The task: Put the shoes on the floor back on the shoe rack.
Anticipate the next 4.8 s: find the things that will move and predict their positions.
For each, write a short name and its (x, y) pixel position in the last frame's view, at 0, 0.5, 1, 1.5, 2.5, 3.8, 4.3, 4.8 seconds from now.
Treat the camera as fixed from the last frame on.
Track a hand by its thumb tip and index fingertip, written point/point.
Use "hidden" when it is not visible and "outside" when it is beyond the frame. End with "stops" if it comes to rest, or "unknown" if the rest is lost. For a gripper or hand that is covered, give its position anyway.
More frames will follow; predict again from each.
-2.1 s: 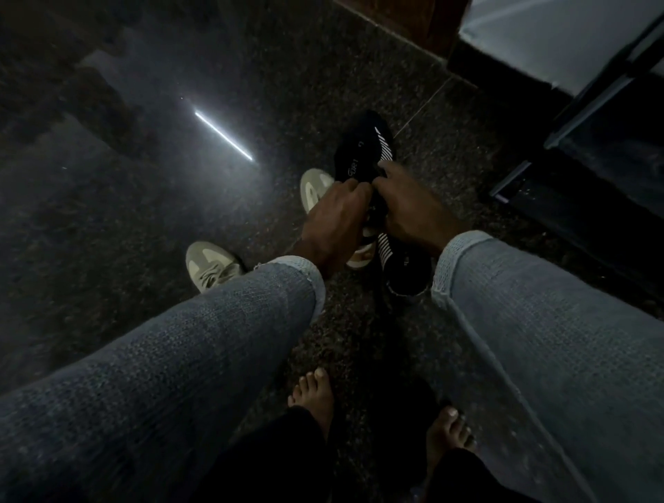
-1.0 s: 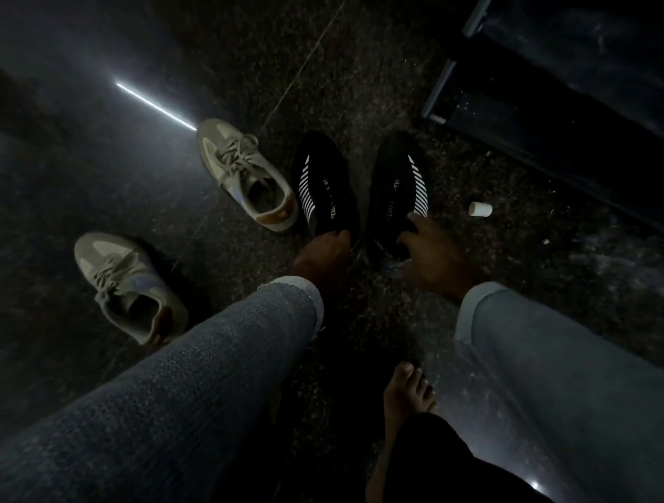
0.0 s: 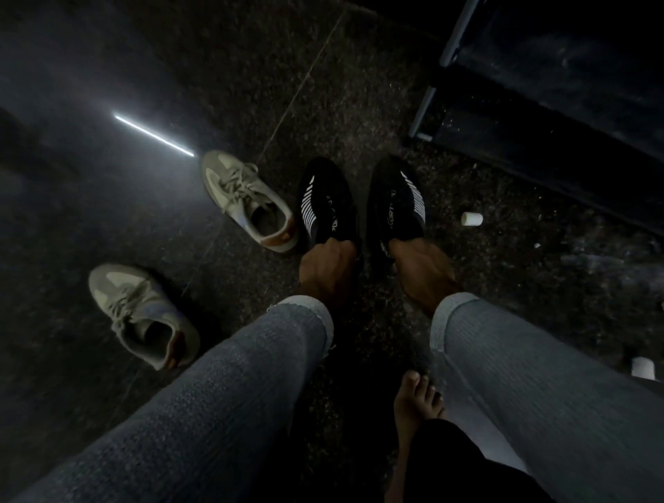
black sports shoe with white stripes: (328, 213) outside hidden hidden hidden hidden hidden hidden
black sports shoe with white stripes: (395, 211) (419, 40) hidden hidden hidden hidden hidden hidden
left hand: (349, 258)/(343, 249) (315, 169)/(312, 138) unknown
right hand: (398, 254)/(394, 247) (436, 172)/(428, 163) unknown

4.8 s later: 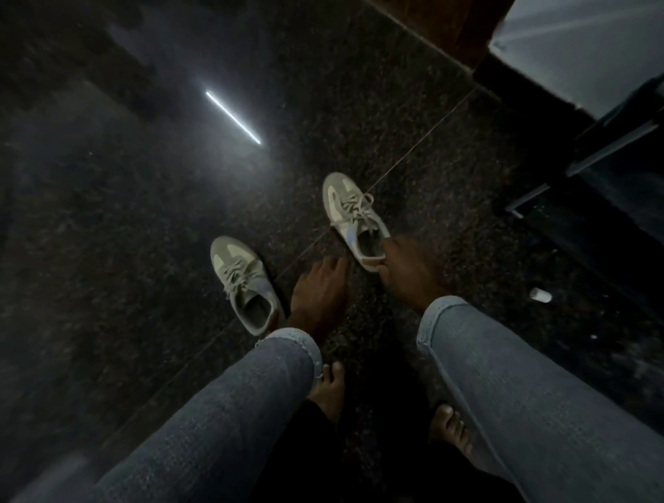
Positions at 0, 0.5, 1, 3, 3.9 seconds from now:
beige lace-up sneaker: (356, 220) (356, 221) (363, 250) (368, 266) (371, 263)
beige lace-up sneaker: (246, 285) (246, 285) (246, 285) (322, 250) (431, 277)
left hand: (347, 286)/(345, 260) (329, 304)/(325, 284) (323, 308)/(319, 290) (339, 273)/(343, 255) (393, 313)/(385, 301)
right hand: (379, 264)/(384, 247) (368, 270)/(364, 254) (373, 301)/(371, 285) unknown

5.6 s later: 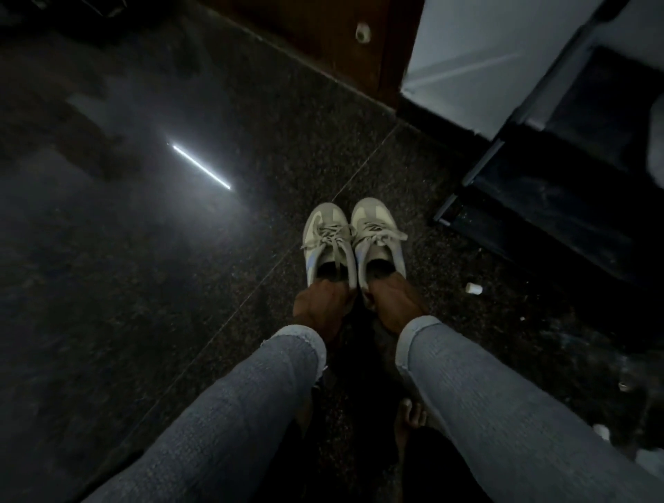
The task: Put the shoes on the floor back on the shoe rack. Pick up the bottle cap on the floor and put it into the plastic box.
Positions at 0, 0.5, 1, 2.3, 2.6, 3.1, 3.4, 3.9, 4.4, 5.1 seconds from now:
beige lace-up sneaker: (329, 249) (373, 76) outside outside outside outside outside outside outside outside
beige lace-up sneaker: (378, 245) (448, 88) outside outside outside outside outside outside outside outside
left hand: (347, 297)/(344, 291) (410, 176)/(404, 164) outside outside outside outside outside outside outside outside
right hand: (380, 292)/(378, 294) (467, 166)/(458, 167) outside outside outside outside outside outside outside outside

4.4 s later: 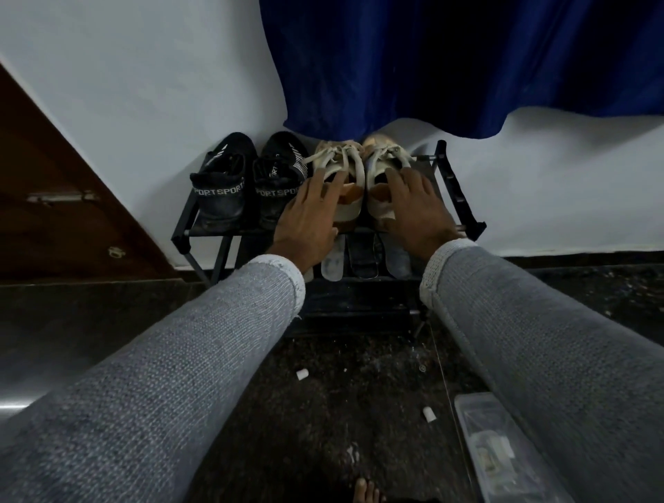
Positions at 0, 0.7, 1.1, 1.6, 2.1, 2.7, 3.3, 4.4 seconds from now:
white bottle cap: (428, 414) (428, 414) (428, 414) (428, 414) (427, 412) (407, 408) (391, 395) (450, 394)
small metal ring: (422, 368) (422, 368) (422, 368) (422, 368) (422, 368) (422, 368) hidden (504, 420)
left hand: (334, 233)/(340, 170) (332, 357)/(330, 321) (364, 403)/(361, 377) (386, 403)/(385, 382) (385, 413)/(387, 393) (403, 406)/(392, 392) (396, 392)/(390, 395) (456, 395)/(451, 392)
right hand: (385, 222)/(389, 173) (397, 367)/(402, 318) (435, 416)/(439, 376) (435, 411)/(438, 388) (423, 410)/(427, 398) (406, 409)/(408, 402) (419, 387)/(419, 360) (498, 416)/(498, 413)

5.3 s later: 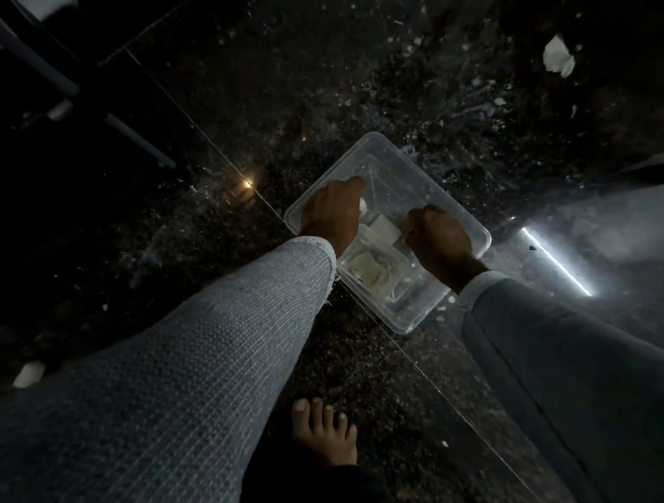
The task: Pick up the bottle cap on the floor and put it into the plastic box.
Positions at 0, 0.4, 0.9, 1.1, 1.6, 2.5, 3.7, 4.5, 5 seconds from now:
white bottle cap: (29, 374) (29, 374) (29, 374) (29, 374) (21, 374) (99, 352) (388, 213) (386, 219) (382, 221)
left hand: (355, 205)/(355, 197) (352, 202)/(355, 193) (269, 231)/(266, 218) (182, 280)/(179, 265) (38, 393)/(37, 383) (79, 370)/(67, 356) (268, 300)/(255, 264) (294, 279)/(281, 238) (301, 265)/(292, 225)
right hand: (409, 235)/(409, 231) (409, 234)/(415, 226) (303, 209)/(318, 199) (222, 234)/(236, 227) (109, 338)/(120, 308) (69, 358)/(88, 337) (385, 219)/(387, 195) (382, 225)/(386, 190) (379, 230)/(383, 195)

